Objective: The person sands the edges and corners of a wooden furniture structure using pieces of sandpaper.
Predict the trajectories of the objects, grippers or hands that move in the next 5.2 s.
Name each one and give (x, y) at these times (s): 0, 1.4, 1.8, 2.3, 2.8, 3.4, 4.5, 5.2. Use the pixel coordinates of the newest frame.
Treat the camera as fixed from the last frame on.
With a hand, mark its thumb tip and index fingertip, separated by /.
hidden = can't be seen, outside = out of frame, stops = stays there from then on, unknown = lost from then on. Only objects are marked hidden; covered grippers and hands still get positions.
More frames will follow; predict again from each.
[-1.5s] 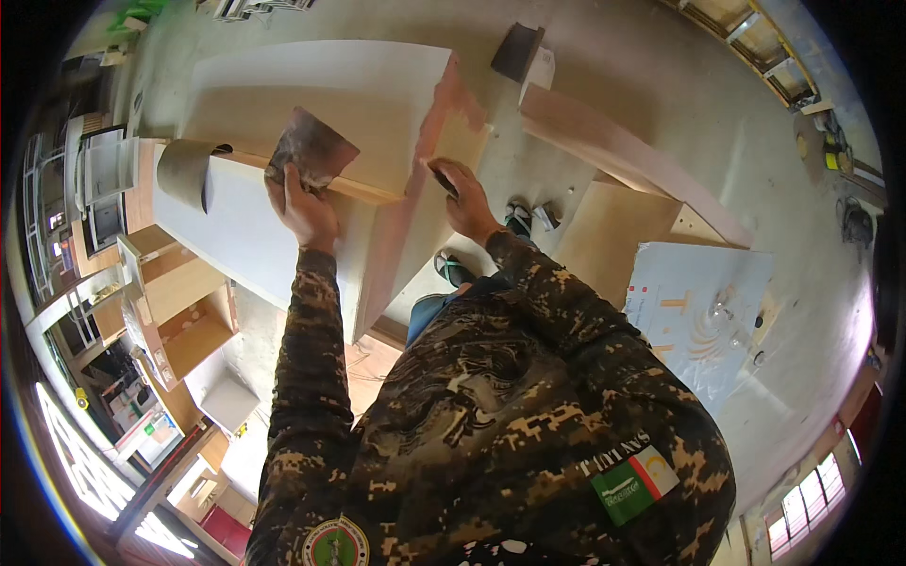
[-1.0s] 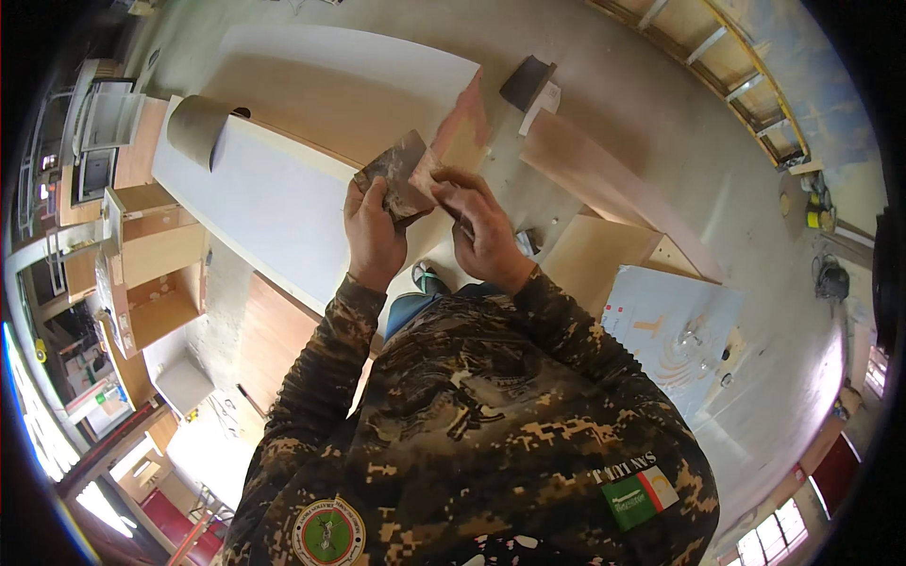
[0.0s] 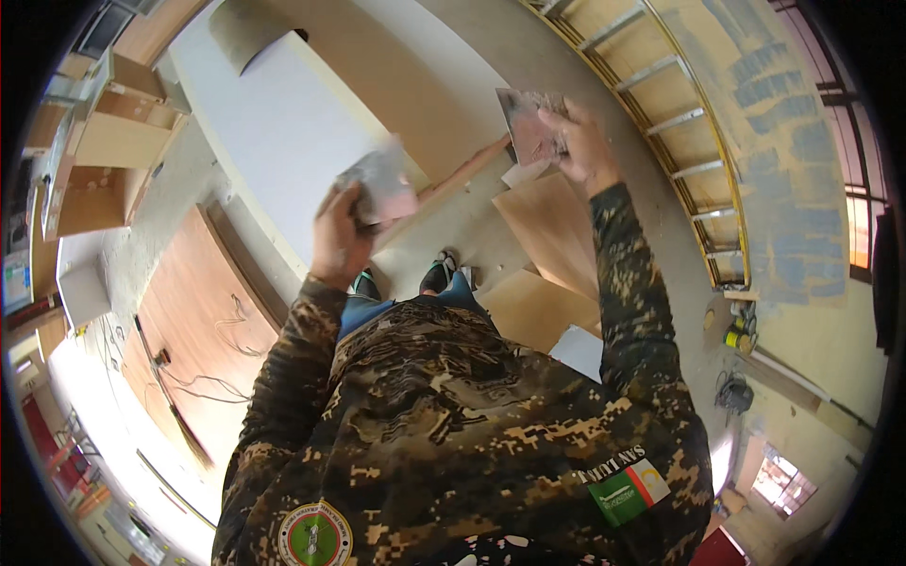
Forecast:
wide metal scraper blade with a lump of pink filler: (379, 187) (326, 177) (303, 211) (300, 206) (300, 208) (305, 205) (309, 203) (309, 196)
metal putty spreader smeared with pink filler: (532, 126) (557, 161) (548, 139) (541, 134) (530, 136) (513, 151) (471, 173) (471, 191)
left hand: (355, 184)/(369, 167) (307, 176)/(326, 158) (290, 204)/(305, 184) (288, 201)/(304, 182) (290, 202)/(304, 184) (295, 202)/(311, 178) (296, 199)/(316, 177) (302, 196)/(315, 176)
right hand: (546, 107)/(535, 106) (563, 148)/(573, 135) (550, 125)/(564, 105) (541, 122)/(548, 100) (531, 124)/(540, 97) (506, 137)/(507, 110) (471, 161)/(459, 143) (472, 178)/(471, 154)

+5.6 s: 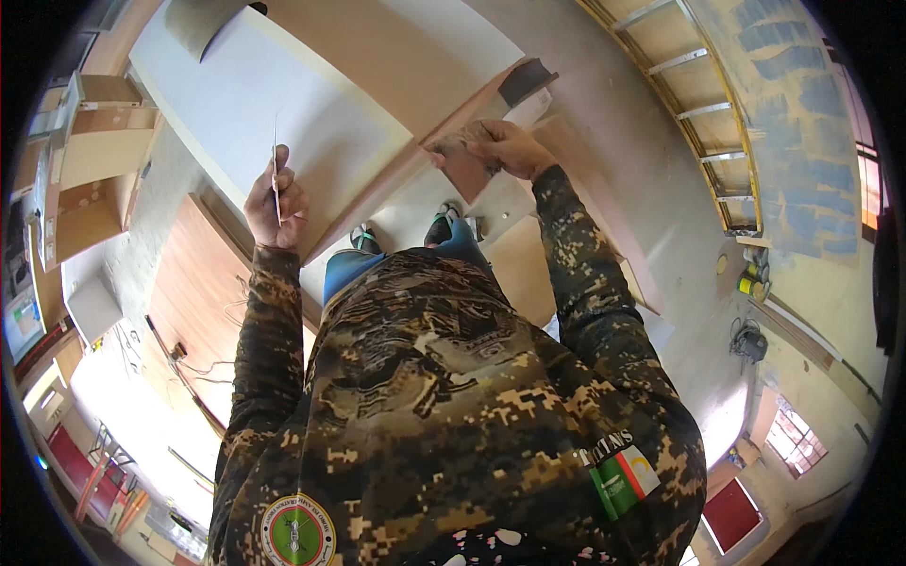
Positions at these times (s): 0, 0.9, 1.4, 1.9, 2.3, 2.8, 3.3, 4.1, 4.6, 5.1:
wide metal scraper blade with a lump of pink filler: (276, 173) (355, 162) (261, 168) (256, 183) (302, 175) (371, 169) (298, 156) (304, 161) (392, 159) (423, 108)
metal putty spreader smeared with pink filler: (462, 161) (455, 220) (490, 93) (447, 136) (439, 185) (403, 193) (481, 101) (400, 190) (433, 183) (488, 139)
left hand: (267, 176)/(282, 151) (322, 153)/(342, 127) (256, 166)/(273, 148) (255, 175)/(272, 153) (290, 158)/(312, 150) (347, 159)/(365, 146) (280, 143)/(300, 139) (287, 151)/(306, 146) (364, 150)/(383, 140) (403, 106)/(402, 88)
right hand: (466, 146)/(462, 140) (452, 208)/(451, 188) (489, 103)/(496, 90) (448, 144)/(450, 123) (434, 200)/(431, 174) (407, 226)/(411, 210) (471, 119)/(484, 96) (406, 205)/(390, 191) (426, 221)/(442, 200) (486, 196)/(475, 160)

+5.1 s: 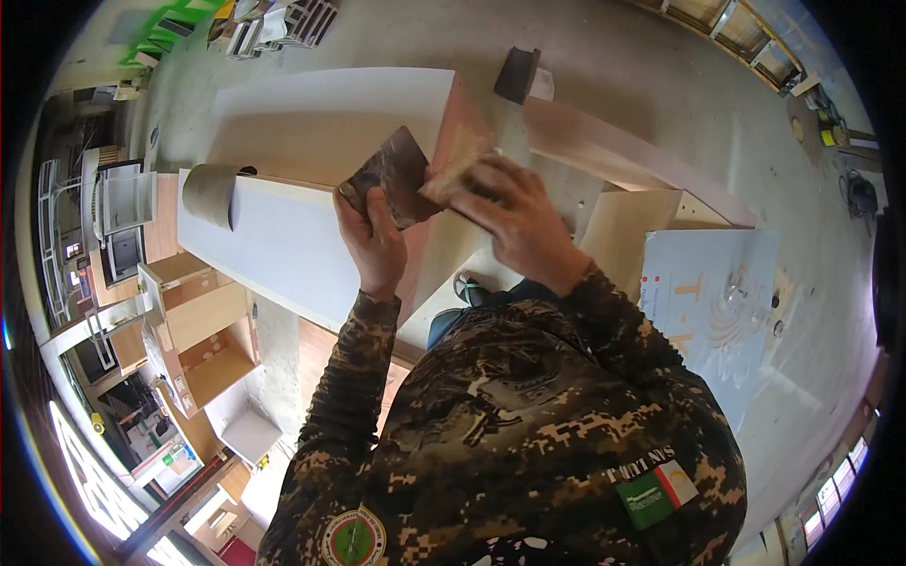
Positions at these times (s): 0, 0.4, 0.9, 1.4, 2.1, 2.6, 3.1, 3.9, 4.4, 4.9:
wide metal scraper blade with a lump of pink filler: (392, 180) (315, 214) (318, 241) stops
metal putty spreader smeared with pink filler: (456, 170) (484, 131) (480, 109) (470, 100) (465, 94) (462, 86) (455, 94) (466, 90) (466, 94) (462, 96)
left hand: (374, 190)/(367, 175) (304, 222)/(309, 203) (309, 240)/(316, 214) stops
right hand: (491, 217)/(453, 197) (495, 148)/(482, 123) (490, 120)/(483, 104) (483, 112)/(473, 97) (472, 107)/(468, 93) (466, 102)/(465, 84) (453, 111)/(454, 90) (469, 103)/(465, 86) stops

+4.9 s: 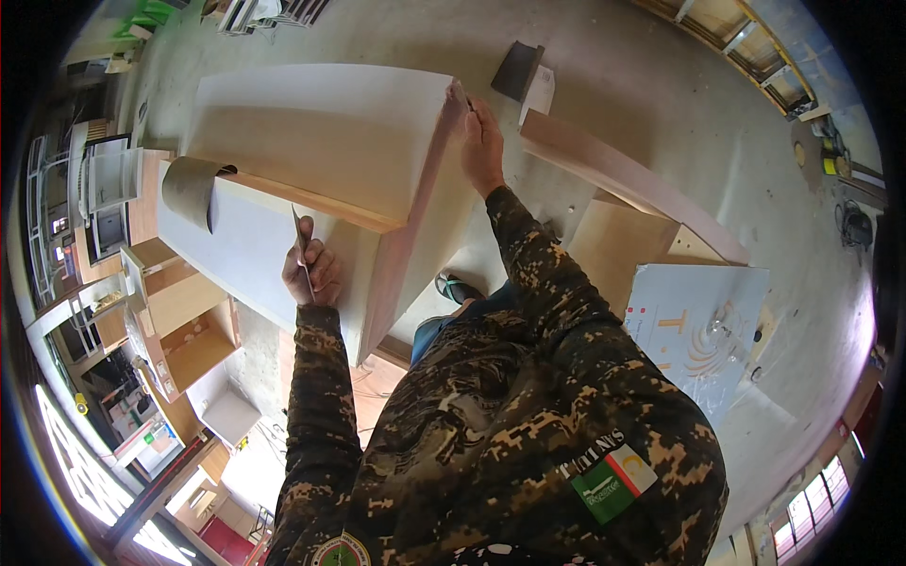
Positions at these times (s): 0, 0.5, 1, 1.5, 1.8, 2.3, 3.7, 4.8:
wide metal scraper blade with a lump of pink filler: (302, 252) (303, 250) (305, 249) (306, 245) (305, 245) (309, 243) (347, 217) (343, 235)
metal putty spreader smeared with pink filler: (464, 99) (463, 94) (454, 121) (471, 113) (472, 98) (467, 99) (471, 155) (477, 97)
left hand: (292, 246)/(306, 219) (294, 245)/(306, 219) (294, 243)/(308, 216) (296, 244)/(303, 221) (296, 244)/(302, 221) (298, 240)/(306, 216) (323, 225)/(331, 201) (324, 235)/(334, 217)
right hand: (471, 113)/(468, 94) (467, 110)/(464, 91) (461, 139)/(456, 118) (480, 120)/(471, 106) (481, 104)/(469, 93) (475, 112)/(468, 98) (455, 190)/(450, 169) (454, 112)/(463, 97)

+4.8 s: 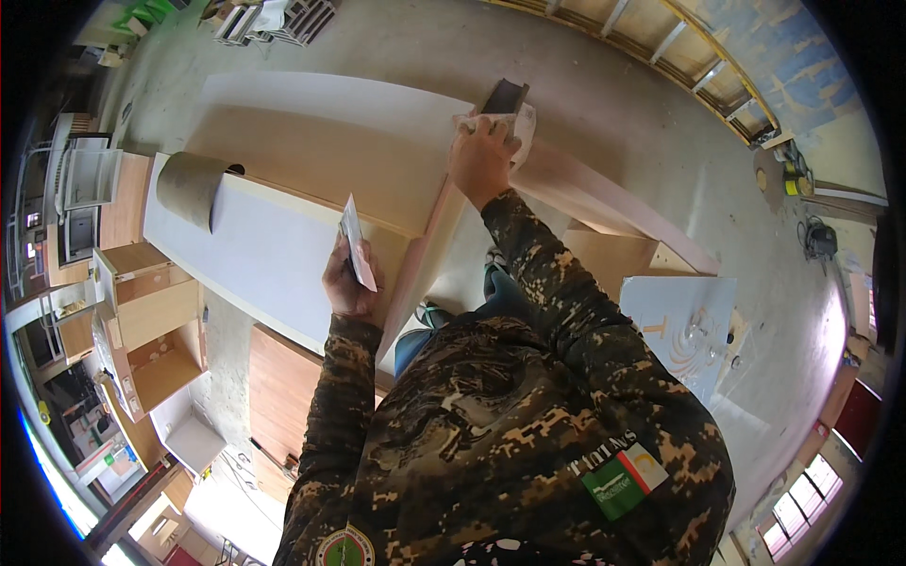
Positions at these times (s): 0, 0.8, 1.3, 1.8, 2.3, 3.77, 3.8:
wide metal scraper blade with a lump of pink filler: (358, 245) (436, 199) (440, 208) (423, 223) (370, 242) (380, 254) (377, 256)
metal putty spreader smeared with pink filler: (484, 127) (521, 217) (515, 214) (468, 222) (431, 248) (461, 160) (450, 162)
left hand: (339, 243)/(350, 227) (423, 207)/(425, 180) (427, 211)/(422, 182) (417, 228)/(406, 208) (343, 252)/(354, 232) (366, 257)/(352, 233) (364, 259)/(349, 235)
right hand: (463, 139)/(470, 126) (546, 184)/(519, 179) (537, 203)/(525, 203) (497, 267)/(463, 243) (455, 296)/(439, 270) (461, 173)/(461, 152) (454, 177)/(453, 154)

